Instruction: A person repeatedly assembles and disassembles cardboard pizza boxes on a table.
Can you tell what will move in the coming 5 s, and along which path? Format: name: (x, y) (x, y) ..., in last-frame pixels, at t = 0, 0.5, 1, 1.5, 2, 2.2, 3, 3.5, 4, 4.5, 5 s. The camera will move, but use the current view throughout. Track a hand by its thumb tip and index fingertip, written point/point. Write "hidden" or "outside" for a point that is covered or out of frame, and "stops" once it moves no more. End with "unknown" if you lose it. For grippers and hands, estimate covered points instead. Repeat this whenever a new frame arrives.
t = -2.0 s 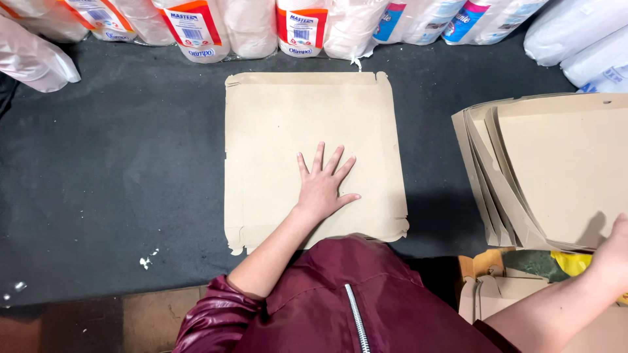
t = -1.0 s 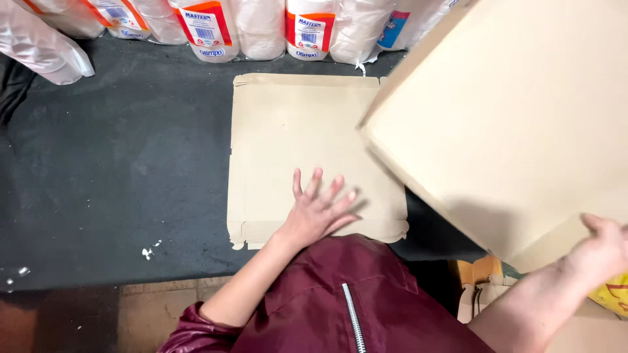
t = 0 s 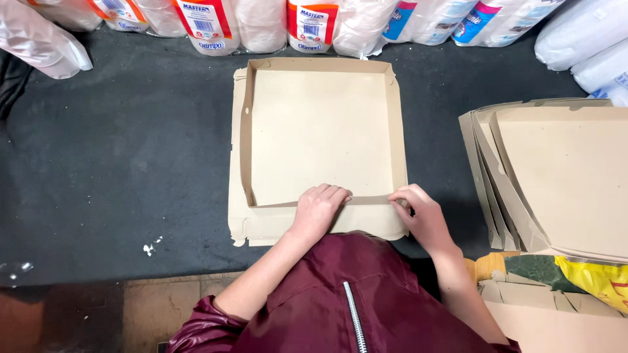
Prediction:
brown cardboard pizza box tray: (323, 134) (325, 136) (321, 137) (303, 144) (304, 138) (303, 138) (306, 136) (303, 143) (314, 136) (315, 135) (322, 138)
left hand: (349, 199)/(344, 200) (350, 200)/(345, 202) (237, 168)/(249, 159) (306, 224)/(303, 221) (355, 202)/(347, 203) (356, 202)/(351, 203) (316, 179)/(317, 174) (259, 203)/(252, 198) (349, 209)/(342, 208) (350, 208)/(344, 208) (309, 219)/(305, 212)
right hand: (392, 205)/(390, 201) (404, 206)/(410, 199) (441, 190)/(453, 165) (421, 196)/(428, 170) (377, 205)/(372, 194) (379, 201)/(373, 192) (406, 202)/(402, 188) (433, 190)/(431, 181) (381, 218)/(379, 210) (384, 216)/(384, 210) (412, 215)/(406, 206)

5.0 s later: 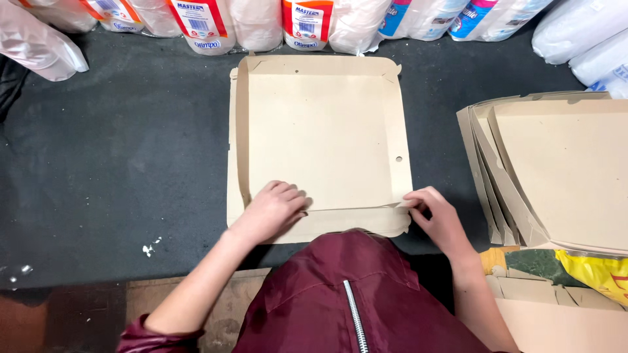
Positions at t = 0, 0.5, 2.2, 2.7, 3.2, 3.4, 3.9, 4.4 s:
brown cardboard pizza box tray: (318, 135) (302, 144) (341, 127) (392, 73) (317, 148) stops
left hand: (306, 216)/(303, 209) (295, 243)/(286, 240) (268, 199)/(276, 179) (249, 173)/(252, 179) (251, 191)/(234, 194) (254, 192)/(225, 189) (327, 174)/(321, 142) (346, 144)/(343, 106)
right hand: (410, 211)/(404, 201) (418, 189)/(422, 174) (437, 203)/(452, 182) (433, 150)/(469, 120) (393, 194)/(411, 171) (390, 193)/(413, 168) (363, 198)/(369, 170) (366, 199)/(376, 171)

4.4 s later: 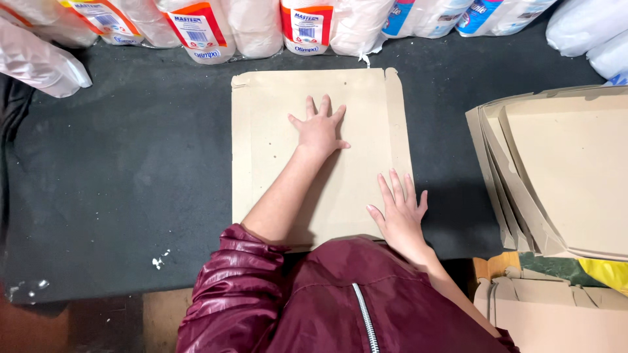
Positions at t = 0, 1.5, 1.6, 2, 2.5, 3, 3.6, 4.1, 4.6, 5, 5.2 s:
brown cardboard pizza box tray: (579, 171) (615, 134) (579, 136) (370, 149) (316, 140) (317, 138) (316, 139) (305, 156) (299, 138) stops
left hand: (348, 150)/(344, 111) (334, 232)/(338, 193) (334, 232)/(337, 193) (315, 243)/(320, 234) (325, 213)/(321, 214) (330, 206)/(321, 211) (294, 210)/(313, 200) (269, 234)/(262, 233) (359, 212)/(358, 209) (359, 211)/(354, 212) (360, 210)/(354, 212)
right hand: (370, 206)/(380, 177) (593, 187)/(596, 174) unknown

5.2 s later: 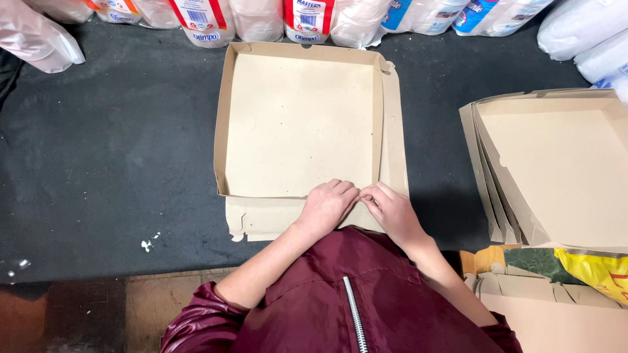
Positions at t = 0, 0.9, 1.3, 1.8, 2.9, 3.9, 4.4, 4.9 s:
brown cardboard pizza box tray: (299, 124) (306, 126) (309, 134) (323, 127) (321, 133) (332, 126) (337, 127) (433, 90)
left hand: (359, 197)/(353, 200) (214, 168)/(226, 157) (301, 214)/(291, 209) (367, 201)/(360, 201) (261, 184)/(260, 183) (372, 199)/(366, 200) (341, 211)/(347, 191) (262, 160)/(289, 146)
right hand: (364, 201)/(360, 197) (391, 192)/(390, 177) (426, 180)/(428, 170) (390, 207)/(384, 200) (417, 186)/(418, 176) (394, 206)/(392, 196) (422, 207)/(427, 194) (517, 156)/(607, 138)

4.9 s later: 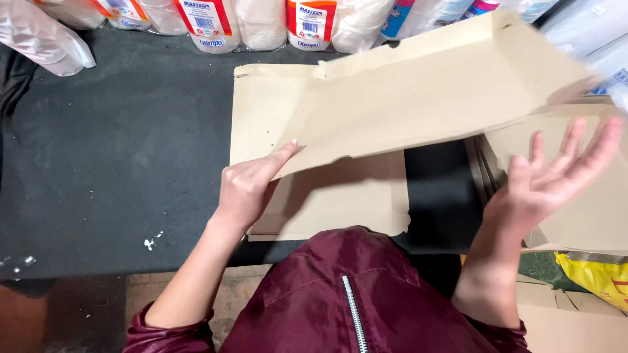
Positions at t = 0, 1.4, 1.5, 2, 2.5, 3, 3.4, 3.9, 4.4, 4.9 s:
brown cardboard pizza box tray: (432, 93) (322, 148) (321, 146) (271, 222) stops
brown cardboard pizza box tray: (574, 196) (574, 196) (574, 196) (574, 196) (598, 110) (340, 146) (328, 134) stops
left hand: (266, 159)/(292, 146) (338, 177)/(341, 149) (339, 164)/(343, 136) (342, 144)/(342, 116) (337, 151)/(338, 126) (226, 161)/(237, 149) (351, 209)/(349, 201) (351, 202)/(347, 204) (352, 201)/(348, 204) (284, 158)/(288, 154)
right hand: (513, 156)/(600, 137) (400, 199)/(415, 181) (402, 197)/(417, 179) (500, 181)/(515, 174) (597, 164)/(602, 166) (355, 222)/(358, 224) (356, 205)/(357, 202) (404, 209)/(401, 208) (405, 205)/(411, 204) (430, 194)/(430, 189)

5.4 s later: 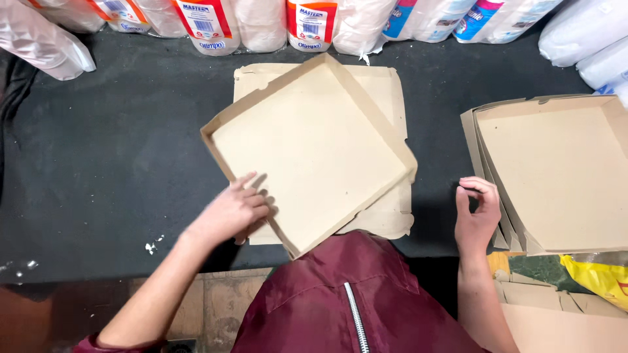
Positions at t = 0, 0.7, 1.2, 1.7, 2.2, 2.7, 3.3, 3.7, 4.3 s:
brown cardboard pizza box tray: (309, 154) (319, 128) (319, 128) (321, 129) (323, 141) (322, 124) (321, 123) (322, 123) (327, 128)
left hand: (266, 214)/(265, 213) (355, 200)/(346, 199) (353, 197)/(345, 199) (243, 146)/(249, 138) (303, 219)/(297, 212) (353, 201)/(345, 199) (354, 201)/(346, 200) (375, 201)/(369, 204) (250, 146)/(258, 140)
right hand: (461, 185)/(463, 183) (388, 204)/(385, 196) (397, 202)/(405, 184) (433, 195)/(434, 182) (438, 192)/(442, 183) (387, 209)/(385, 201) (386, 208)/(384, 201) (389, 209)/(388, 203) (405, 207)/(405, 195)

